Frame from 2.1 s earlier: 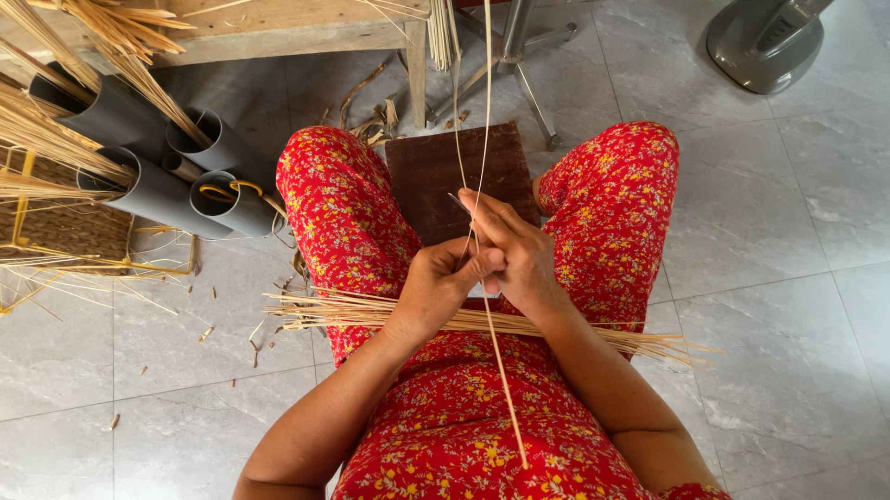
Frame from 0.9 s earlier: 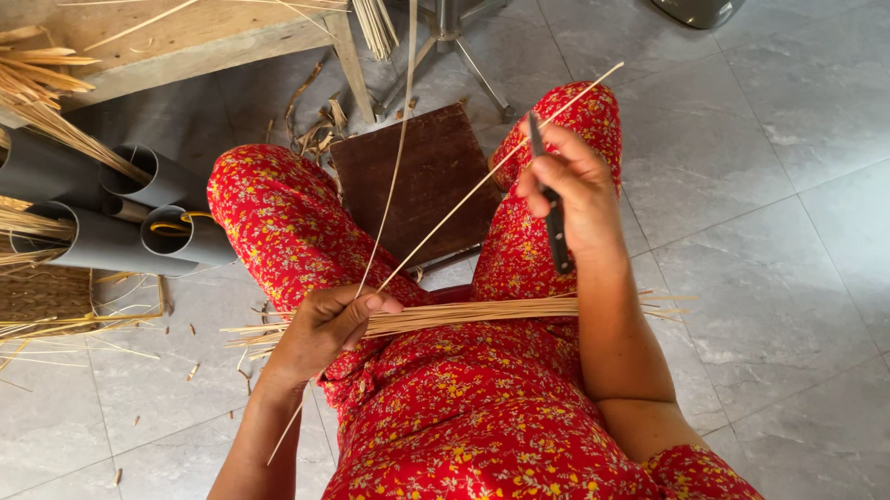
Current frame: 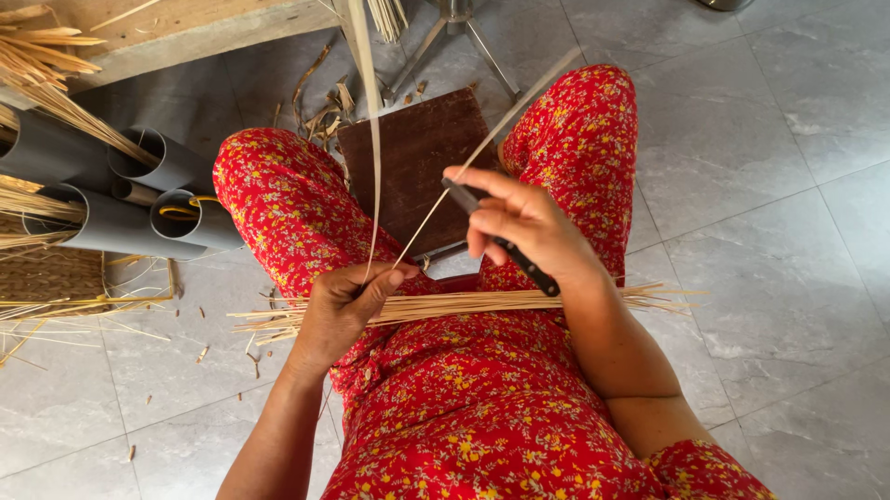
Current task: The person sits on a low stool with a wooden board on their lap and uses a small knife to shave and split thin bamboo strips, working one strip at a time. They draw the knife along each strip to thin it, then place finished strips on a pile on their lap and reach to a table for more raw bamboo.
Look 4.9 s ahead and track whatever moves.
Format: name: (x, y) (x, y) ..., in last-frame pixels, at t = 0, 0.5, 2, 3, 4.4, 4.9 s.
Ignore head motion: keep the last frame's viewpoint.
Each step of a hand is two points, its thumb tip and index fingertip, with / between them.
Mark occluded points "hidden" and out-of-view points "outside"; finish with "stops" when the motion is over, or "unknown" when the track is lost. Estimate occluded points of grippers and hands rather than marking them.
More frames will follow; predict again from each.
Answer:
small black-handled knife: (501, 239) (500, 225) (466, 258) (628, 173) (641, 173) (476, 254)
pair of thin bamboo strips: (410, 208) (445, 177) (451, 173) (451, 196) (438, 180) (465, 146)
left hand: (395, 279)/(408, 272) (389, 287)/(404, 287) (405, 268)/(419, 272) (364, 302)/(379, 306) (358, 288)/(377, 293) (402, 260)/(420, 266)
right hand: (476, 216)/(451, 174) (477, 200)/(458, 172) (440, 242)/(416, 220) (635, 129)/(633, 103) (652, 126)/(651, 99) (452, 237)/(429, 206)

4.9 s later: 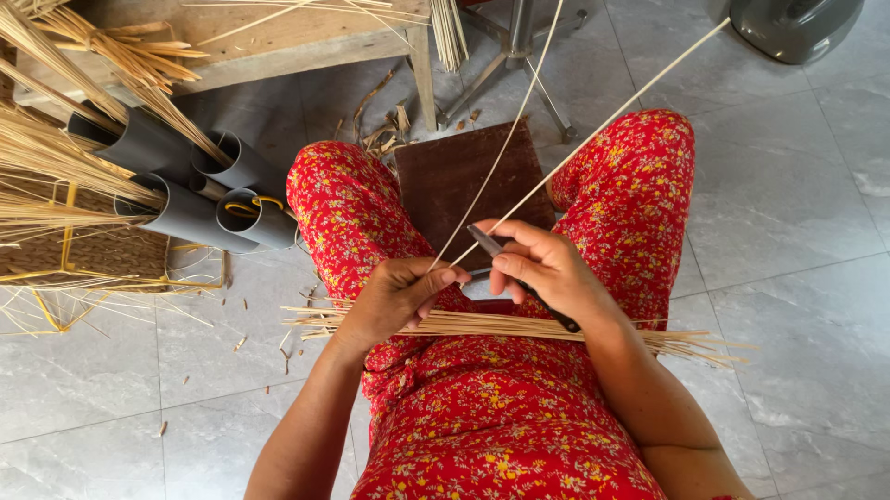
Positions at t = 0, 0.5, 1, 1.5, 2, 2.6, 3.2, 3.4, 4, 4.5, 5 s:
small black-handled knife: (520, 276) (619, 230) (647, 234) (540, 256) (688, 220) (532, 264) (675, 216) (711, 217) (543, 263) (684, 221) (546, 276)
pair of thin bamboo strips: (521, 174) (531, 179) (485, 126) (561, 164) (530, 201) (563, 157) (542, 204) (488, 155) (571, 165) (526, 207) (550, 167)
left hand: (449, 274)/(465, 282) (424, 287)/(440, 296) (416, 256)/(435, 265) (452, 262)/(468, 267) (397, 276)/(417, 280) (452, 261)/(469, 269) (417, 284)/(435, 291) (398, 273)/(418, 280) (449, 273)/(467, 284) (403, 292)/(419, 301) (444, 271)/(460, 280)
right hand: (499, 258)/(480, 226) (614, 195)/(603, 171) (642, 195)/(635, 159) (522, 226)/(501, 206) (698, 176)/(694, 153) (509, 242)/(488, 210) (678, 180)/(679, 154) (716, 175)/(721, 145) (521, 233)/(504, 217) (690, 181)/(693, 157) (528, 253)/(509, 221)

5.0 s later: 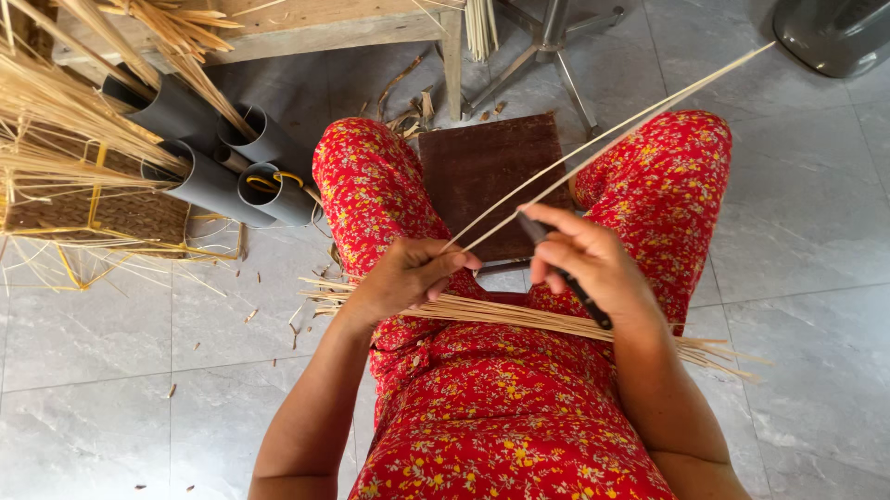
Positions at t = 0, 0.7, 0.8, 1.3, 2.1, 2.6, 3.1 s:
small black-handled knife: (563, 269) (641, 227) (657, 228) (635, 245) (658, 223) (667, 230) (618, 216)
pair of thin bamboo strips: (577, 160) (551, 205) (551, 202) (502, 167) (558, 203) (509, 163) (612, 180)
left hand: (461, 256)/(476, 267) (423, 276)/(437, 285) (412, 275)/(428, 286) (416, 256)/(433, 264) (421, 278)/(437, 289) (415, 257)/(432, 267) (477, 256)/(482, 261)
right hand: (547, 245)/(530, 212) (639, 193)/(628, 172) (657, 191)/(650, 169) (630, 210)/(621, 175) (656, 189)/(649, 167) (671, 198)/(658, 173) (616, 194)/(589, 168)

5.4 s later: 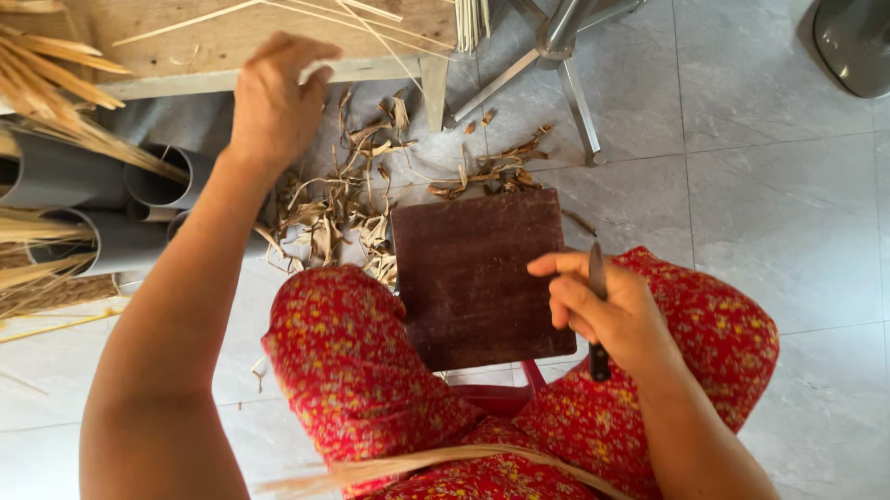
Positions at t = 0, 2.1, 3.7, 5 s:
small black-handled knife: (598, 311) hidden outside outside
left hand: (325, 69)/(336, 48) (489, 403)/(493, 372) outside/(497, 483) outside/(488, 496)

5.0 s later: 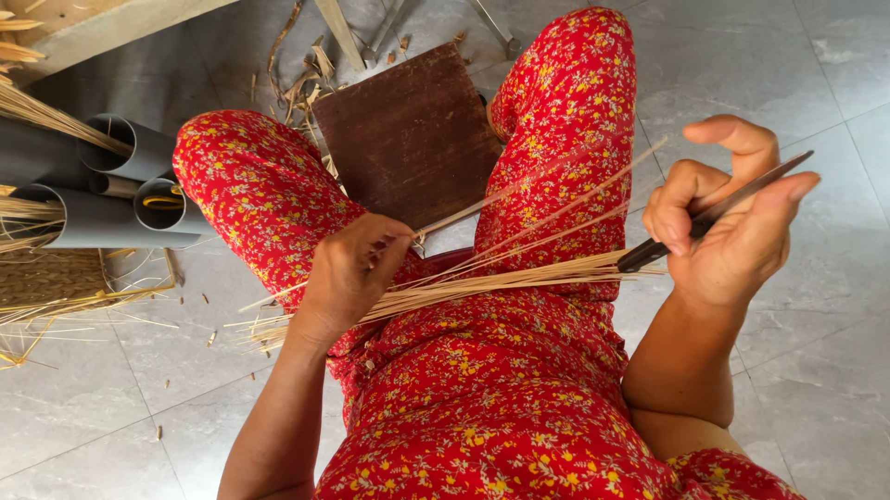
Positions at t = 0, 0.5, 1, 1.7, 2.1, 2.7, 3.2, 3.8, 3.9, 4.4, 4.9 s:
small black-handled knife: (712, 212) (518, 256) (515, 248) (681, 177) (490, 277) (585, 204) (643, 205) (540, 234) (571, 217) (682, 177) (484, 271)
single thin bamboo strip: (466, 212) (505, 149) (561, 161) (465, 147) (572, 145) (534, 177) (490, 107) (548, 152) (537, 167) (490, 163) (557, 147)
left hand: (405, 241)/(405, 233) (396, 235)/(394, 232) (392, 254)/(402, 256) (306, 261)/(317, 264) (406, 250)/(407, 244) (388, 274)/(390, 275) (356, 253)/(359, 254) (405, 269)/(404, 267) (392, 273)/(392, 269) (353, 265)/(352, 261) (406, 255)/(403, 249)
right hand: (820, 191)/(695, 154) (493, 222)/(461, 179) (492, 208)/(464, 181) (711, 113)/(709, 74) (461, 244)/(428, 211) (582, 158)/(557, 151) (655, 151)/(637, 114) (524, 189)/(496, 180) (564, 165)/(539, 156) (720, 113)/(707, 92) (448, 240)/(420, 228)

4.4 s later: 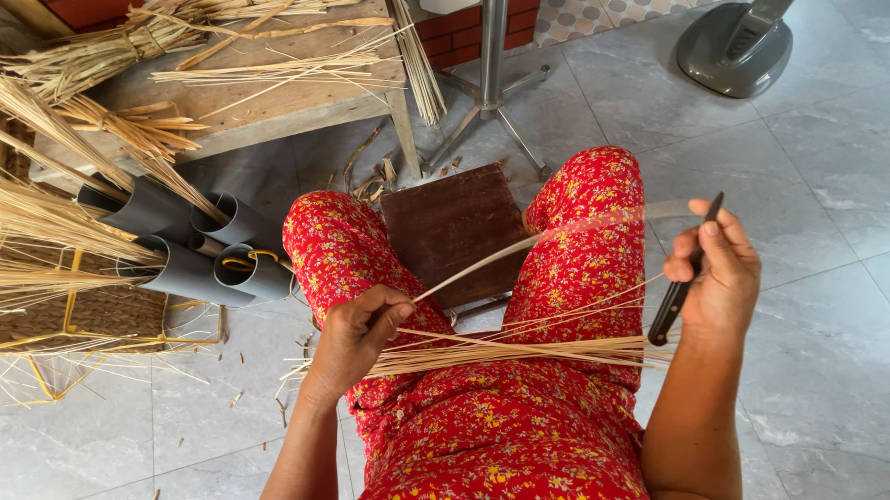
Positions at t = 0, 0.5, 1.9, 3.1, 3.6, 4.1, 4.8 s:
small black-handled knife: (687, 269) (517, 331) (601, 304) (683, 274) (521, 331) (536, 316) (653, 276)
single thin bamboo strip: (528, 242) (582, 234) (534, 195) (522, 240) (580, 237) (572, 228) (551, 258)
left hand: (409, 310)/(408, 308) (454, 307)/(451, 303) (417, 296)/(416, 293) (410, 306)/(408, 301) (450, 310)/(447, 305) (450, 311)/(447, 303) (435, 316)/(431, 308)
right hand: (711, 222)/(700, 206) (488, 300)/(466, 289) (592, 265)/(572, 234) (702, 225)/(698, 204) (492, 305)/(469, 280) (513, 280)/(491, 267) (661, 231)/(655, 210)

